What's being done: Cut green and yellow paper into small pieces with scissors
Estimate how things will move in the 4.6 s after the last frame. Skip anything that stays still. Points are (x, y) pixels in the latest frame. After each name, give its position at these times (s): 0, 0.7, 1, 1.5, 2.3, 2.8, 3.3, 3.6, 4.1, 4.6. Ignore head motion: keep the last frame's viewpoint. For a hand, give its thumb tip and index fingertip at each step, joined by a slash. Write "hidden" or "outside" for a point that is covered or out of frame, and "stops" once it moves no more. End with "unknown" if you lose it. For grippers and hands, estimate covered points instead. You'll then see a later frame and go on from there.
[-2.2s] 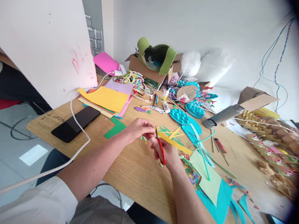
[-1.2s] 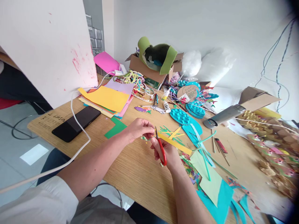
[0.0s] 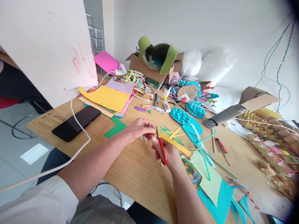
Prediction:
red-handled scissors: (161, 147) (161, 147) (161, 147) (161, 147) (161, 147) (161, 147) (160, 147) (161, 146) (171, 140) (171, 141)
wide yellow paper strip: (174, 144) (174, 144) (175, 144) (174, 145) (174, 145) (174, 145) (174, 145) (175, 145) (184, 148) (184, 148)
left hand: (157, 132)/(155, 132) (156, 132)/(155, 133) (157, 132)/(155, 133) (156, 132)/(155, 133) (156, 131)/(155, 132) (155, 131)/(154, 132) (155, 131)/(154, 132) (155, 130)/(154, 131) (162, 133)/(159, 133) (163, 135)/(160, 135)
right hand: (149, 138)/(153, 149) (149, 139)/(155, 151) (150, 139)/(153, 149) (149, 139)/(154, 150) (149, 139)/(155, 150) (149, 140)/(155, 151) (149, 141)/(159, 152) (149, 140)/(159, 151) (158, 133)/(158, 138) (160, 134)/(159, 138)

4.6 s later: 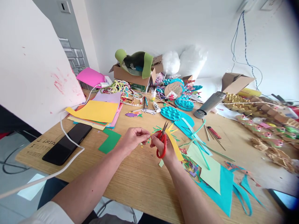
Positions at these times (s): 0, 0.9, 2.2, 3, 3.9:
red-handled scissors: (162, 141) (161, 141) (154, 148) stops
wide yellow paper strip: (174, 145) (173, 145) (165, 147) stops
left hand: (153, 136)/(151, 137) (151, 136)/(149, 137) (148, 133)/(146, 133) stops
right hand: (150, 136)/(151, 140) (148, 136)/(150, 141) (142, 141)/(149, 151) stops

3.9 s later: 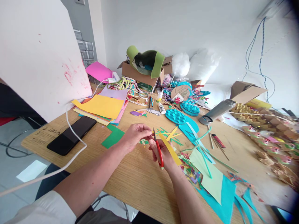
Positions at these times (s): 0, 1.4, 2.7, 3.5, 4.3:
wide yellow paper strip: (171, 150) (171, 150) (172, 148) hidden (163, 137)
left hand: (154, 133)/(152, 133) (153, 134)/(151, 133) (152, 137)/(151, 137) (142, 139)/(141, 141) (153, 141)/(157, 142)
right hand: (147, 140)/(151, 151) (146, 141)/(152, 152) (150, 138)/(152, 145) (148, 139)/(154, 152) (147, 142)/(154, 152)

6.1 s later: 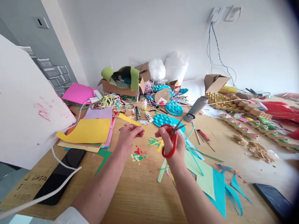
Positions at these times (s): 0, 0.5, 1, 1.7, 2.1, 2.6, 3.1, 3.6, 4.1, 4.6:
red-handled scissors: (170, 139) (163, 130) (157, 136) (150, 138) (150, 137) (151, 137) (160, 132) (155, 135) (152, 141) (150, 139)
wide yellow paper strip: (131, 121) (129, 114) (135, 120) (132, 117) (132, 118) (133, 118) (129, 118) (132, 118) (131, 119) (127, 119)
left hand: (145, 127)/(144, 130) (139, 119)/(138, 123) (140, 122)/(139, 125) (140, 119)/(138, 121) (141, 119)/(140, 121) (142, 121)/(140, 122) (139, 119)/(138, 121) (142, 122)/(141, 124) (139, 120)/(137, 123) (138, 120)/(137, 121)
right hand: (162, 129)/(160, 133) (151, 124)/(154, 131) (146, 135)/(153, 139) (140, 132)/(143, 143) (140, 132)/(144, 143) (141, 130)/(143, 142) (147, 128)/(152, 136) (143, 132)/(149, 141) (141, 139)/(148, 147) (139, 136)/(145, 145)

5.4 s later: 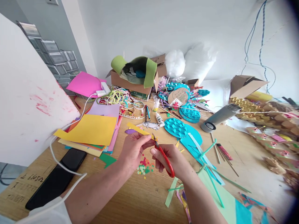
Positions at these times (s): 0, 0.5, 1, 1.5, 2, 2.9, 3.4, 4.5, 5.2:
wide yellow paper strip: (139, 130) (139, 130) (140, 130) (140, 131) (140, 131) (141, 131) (143, 131) (147, 130) (147, 131)
left hand: (155, 135)/(151, 136) (155, 137)/(153, 137) (155, 138)/(154, 137) (155, 138)/(153, 137) (155, 138)/(153, 138) (156, 139)/(154, 141) stops

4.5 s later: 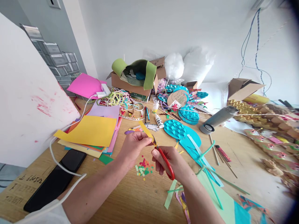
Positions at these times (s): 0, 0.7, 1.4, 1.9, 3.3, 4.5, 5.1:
wide yellow paper strip: (147, 131) (147, 132) (148, 130) (151, 130) (157, 134) (164, 137) (171, 143)

